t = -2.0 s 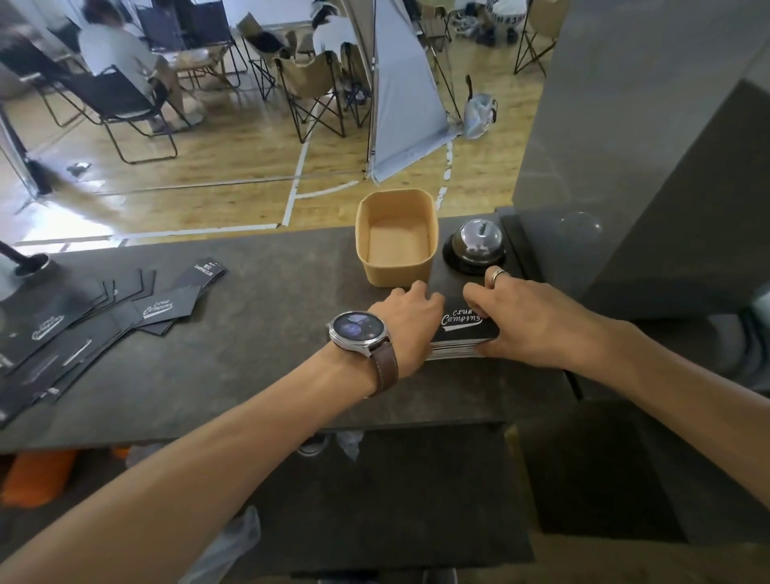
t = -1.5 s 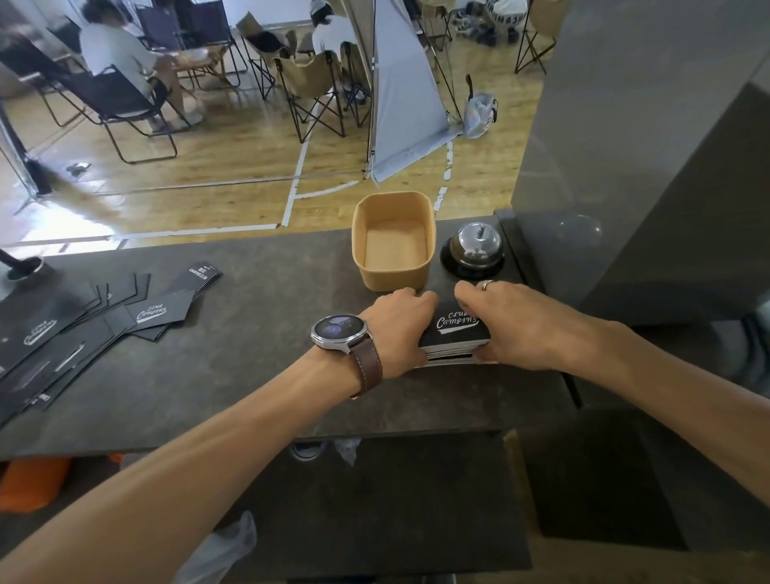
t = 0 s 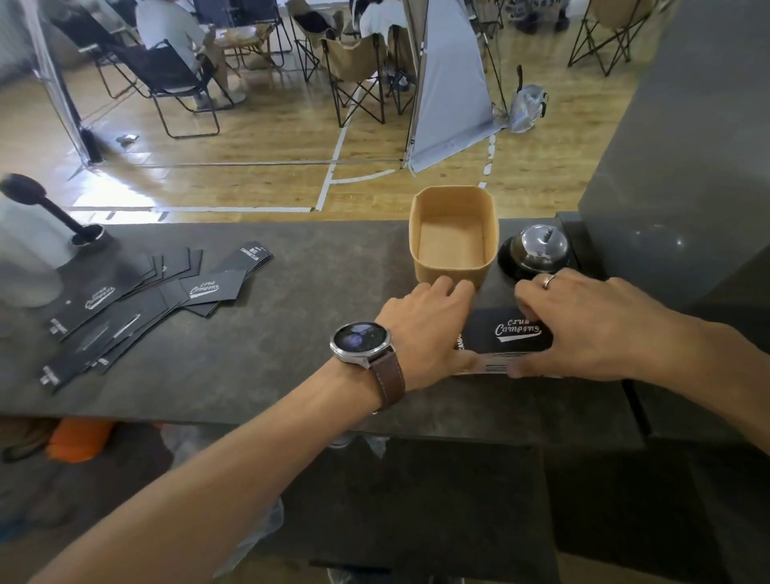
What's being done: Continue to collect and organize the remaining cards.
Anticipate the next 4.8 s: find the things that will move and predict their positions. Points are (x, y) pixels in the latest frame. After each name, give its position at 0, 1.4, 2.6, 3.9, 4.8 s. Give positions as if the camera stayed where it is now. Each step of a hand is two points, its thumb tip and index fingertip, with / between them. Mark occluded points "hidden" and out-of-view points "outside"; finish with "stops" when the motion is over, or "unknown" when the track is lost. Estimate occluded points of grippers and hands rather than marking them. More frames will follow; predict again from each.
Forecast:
thick stack of black cards: (508, 336) hidden (378, 342) stops
bundle of black logo cards: hidden (94, 325) (211, 326) (199, 328) (199, 329)
black logo card: hidden hidden (132, 316) (195, 330) hidden
black logo card: hidden hidden hidden (117, 311) (134, 318)
left hand: (485, 358)/(464, 308) (87, 357)/(75, 323) (112, 351)/(98, 322) (169, 324)/(163, 326) (124, 347)/(90, 339)
right hand: (501, 369)/(525, 317) (113, 343)/(128, 319) (244, 327)/(237, 323) (229, 331)/(226, 326) (222, 330)/(223, 323)

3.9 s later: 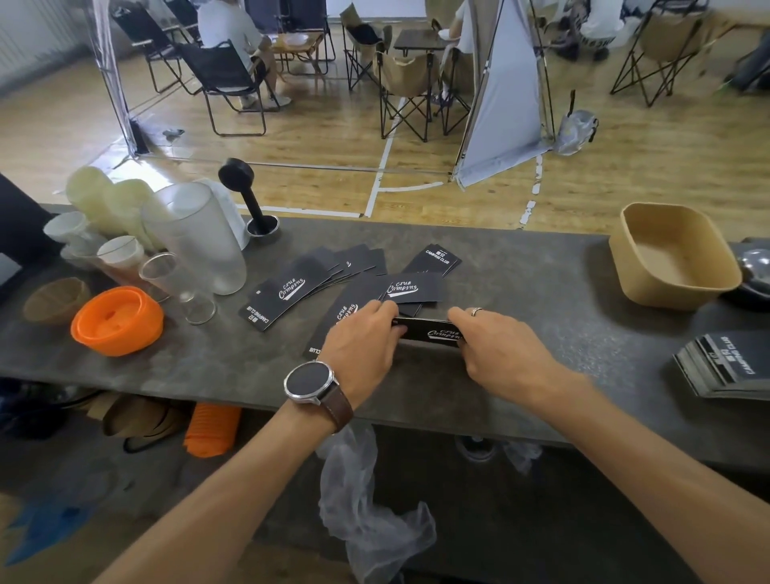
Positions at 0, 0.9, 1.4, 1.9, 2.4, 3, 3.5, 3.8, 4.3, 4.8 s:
black logo card: (349, 307) (349, 316) (382, 346) (423, 331) hidden hidden hidden hidden hidden hidden
black logo card: hidden hidden (353, 297) (353, 297) (332, 295) (422, 337) hidden hidden hidden hidden
black logo card: (403, 288) (403, 288) (403, 288) (403, 288) (403, 288) (403, 288) (400, 290) (400, 290) (392, 338) (435, 329)
left hand: (403, 324)/(390, 326) (339, 345)/(306, 334) (336, 340)/(342, 338) (376, 328)/(362, 303) (311, 320)/(305, 309) (409, 336)/(391, 305) (364, 302)/(358, 278) (373, 308)/(357, 278) (343, 320)/(352, 312) (407, 324)/(406, 296)
right hand: (461, 337)/(458, 331) (452, 335)/(458, 327) (450, 343)/(457, 331) (451, 336)/(461, 333) (450, 336)/(461, 334) (439, 346)/(457, 340) (458, 334)/(468, 329) (458, 332)/(467, 327) (461, 340)/(469, 330) (459, 329)/(463, 325)

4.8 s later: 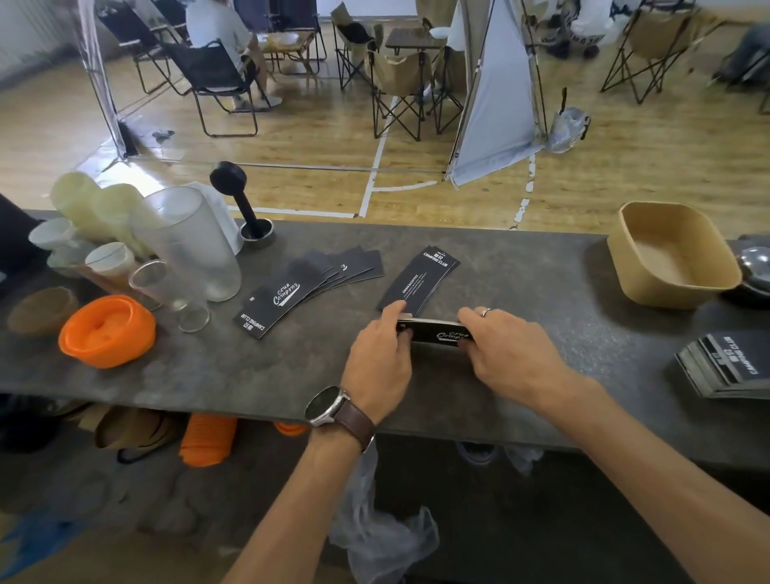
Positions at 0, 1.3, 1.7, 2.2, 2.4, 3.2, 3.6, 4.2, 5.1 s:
bundle of black logo cards: (437, 332) (431, 333) (425, 331) (424, 334) (435, 336) (435, 334) (437, 335) (436, 335) (421, 337)
black logo card: (282, 296) (430, 336) (426, 334) hidden hidden hidden hidden hidden hidden
black logo card: hidden (288, 282) (288, 282) (288, 282) (291, 279) (288, 300) (290, 300) (286, 294) (416, 339)
left hand: (407, 329)/(406, 300) (383, 323)/(389, 305) (401, 330)/(386, 336) (292, 300)/(280, 293) (275, 310)/(253, 299) (261, 324)/(245, 288) (257, 316)/(252, 295) (253, 309)/(251, 297) (406, 334)/(392, 310)
right hand: (460, 333)/(464, 329) (451, 352)/(460, 339) (447, 341)/(456, 337) (443, 341)/(451, 332) (454, 341)/(461, 333) (453, 340)/(464, 333) (452, 341)/(465, 334) (453, 340)/(462, 333) (434, 347)/(445, 337)

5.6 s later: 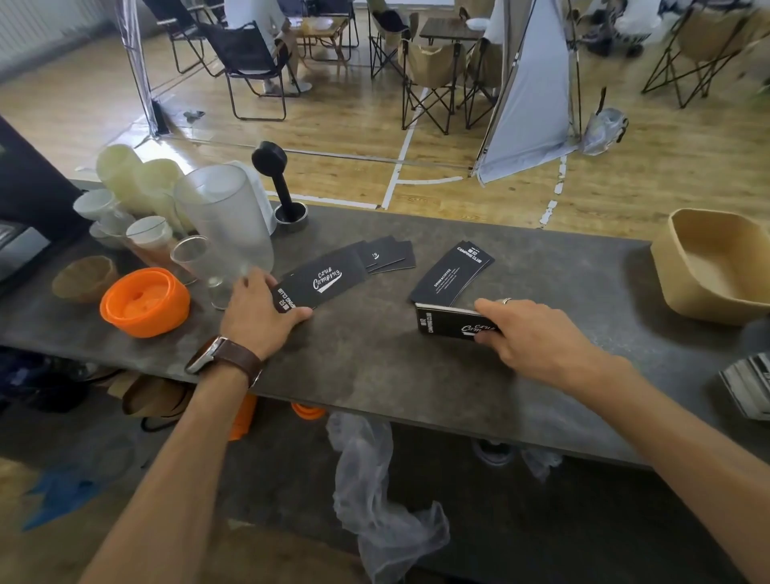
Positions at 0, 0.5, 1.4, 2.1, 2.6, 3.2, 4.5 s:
bundle of black logo cards: (457, 323) (463, 315) (460, 324) (462, 321) (464, 322) (464, 326) (439, 319)
black logo card: (322, 279) (424, 325) (459, 325) hidden hidden hidden hidden
black logo card: hidden (332, 268) (332, 268) (335, 270) (389, 257) (465, 327) hidden
left hand: (306, 307)/(277, 291) (373, 317)/(373, 314) (434, 325)/(415, 325) (308, 286)/(290, 275) (340, 271)/(335, 267) (435, 320)/(416, 303) (358, 295)/(371, 289)
right hand: (475, 331)/(484, 321) (474, 353)/(494, 333) (477, 332)/(489, 325) (475, 330)/(493, 324) (475, 331)/(495, 327) (477, 339)/(491, 328) (452, 327)/(462, 308)

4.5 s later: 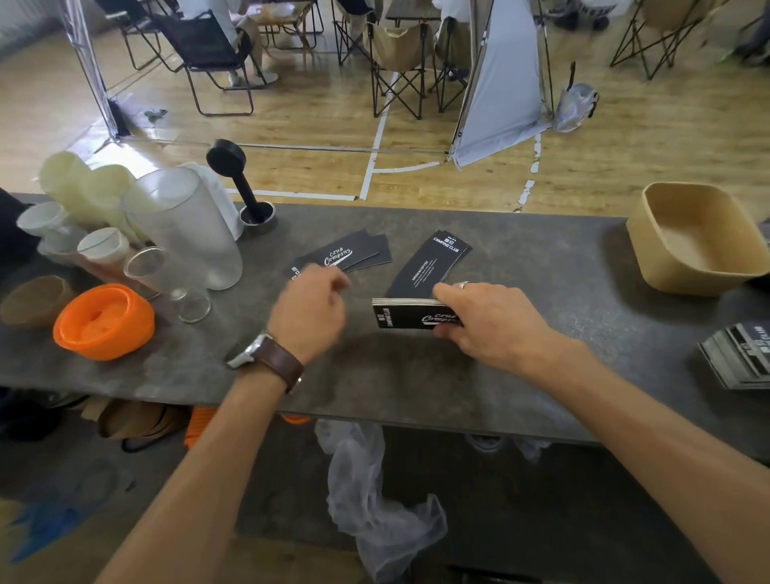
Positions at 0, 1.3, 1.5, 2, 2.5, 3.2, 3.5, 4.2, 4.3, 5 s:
bundle of black logo cards: (417, 314) (460, 308) (463, 313) (457, 313) (456, 317) (457, 319) (460, 319) (452, 318) (453, 319) (481, 320)
black logo card: (334, 255) (416, 314) (469, 325) hidden hidden hidden hidden hidden hidden hidden
black logo card: (377, 252) (377, 252) (377, 252) (377, 252) (377, 252) (353, 258) (397, 299) (468, 331) (469, 332) hidden
left hand: (332, 296)/(346, 288) (359, 290)/(366, 289) (427, 311)/(428, 309) (429, 312)/(414, 316) (434, 314)/(409, 313) (331, 277)/(302, 256) (335, 287)/(350, 270) (423, 321)/(398, 305) (432, 326)/(404, 322) (456, 353)/(450, 273)
right hand: (432, 322)/(441, 302) (468, 326)/(488, 306) (462, 329)/(487, 311) (467, 322)/(483, 313) (461, 324)/(481, 314) (461, 325)/(482, 313) (461, 326)/(485, 314) (474, 331)/(483, 316) (472, 330)/(482, 314) (489, 333)/(496, 317)

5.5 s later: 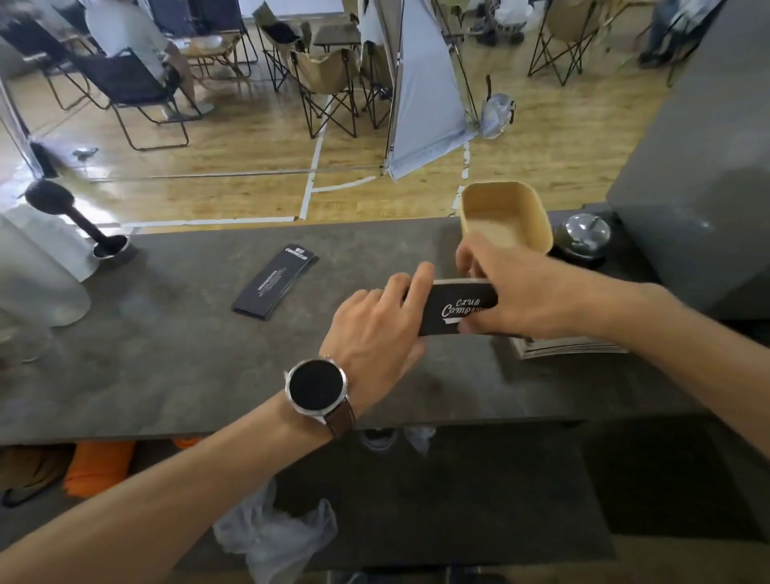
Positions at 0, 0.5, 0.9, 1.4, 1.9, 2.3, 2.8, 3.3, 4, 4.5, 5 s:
thick stack of black cards: (571, 344) (571, 344) (571, 344) (575, 322) (579, 320) (578, 321) (578, 322) (548, 322) stops
bundle of black logo cards: (460, 306) (616, 298) (599, 307) (593, 308) (594, 307) (589, 308) (586, 311) hidden hidden hidden hidden
black cards with small white text: (276, 281) (276, 281) (276, 281) (276, 281) (276, 281) (276, 281) (276, 281) (276, 281) (282, 272) (281, 308) (278, 303)
left hand: (412, 335)/(416, 269) (582, 318)/(558, 297) (565, 335)/(547, 307) (555, 340)/(546, 310) (555, 338)/(550, 303) (549, 344)/(549, 306) (547, 346)/(546, 306) (458, 305)/(429, 295) (276, 299)/(255, 280) (251, 332)/(247, 305) (249, 324)/(245, 311)
right hand: (455, 328)/(461, 277) (630, 326)/(625, 281) (621, 339)/(619, 292) (621, 346)/(628, 302) (614, 345)/(622, 301) (610, 341)/(622, 302) (600, 355)/(617, 302) (528, 318)/(545, 278) (298, 330)/(314, 305) (298, 323)/(307, 281) (282, 324)/(281, 297)

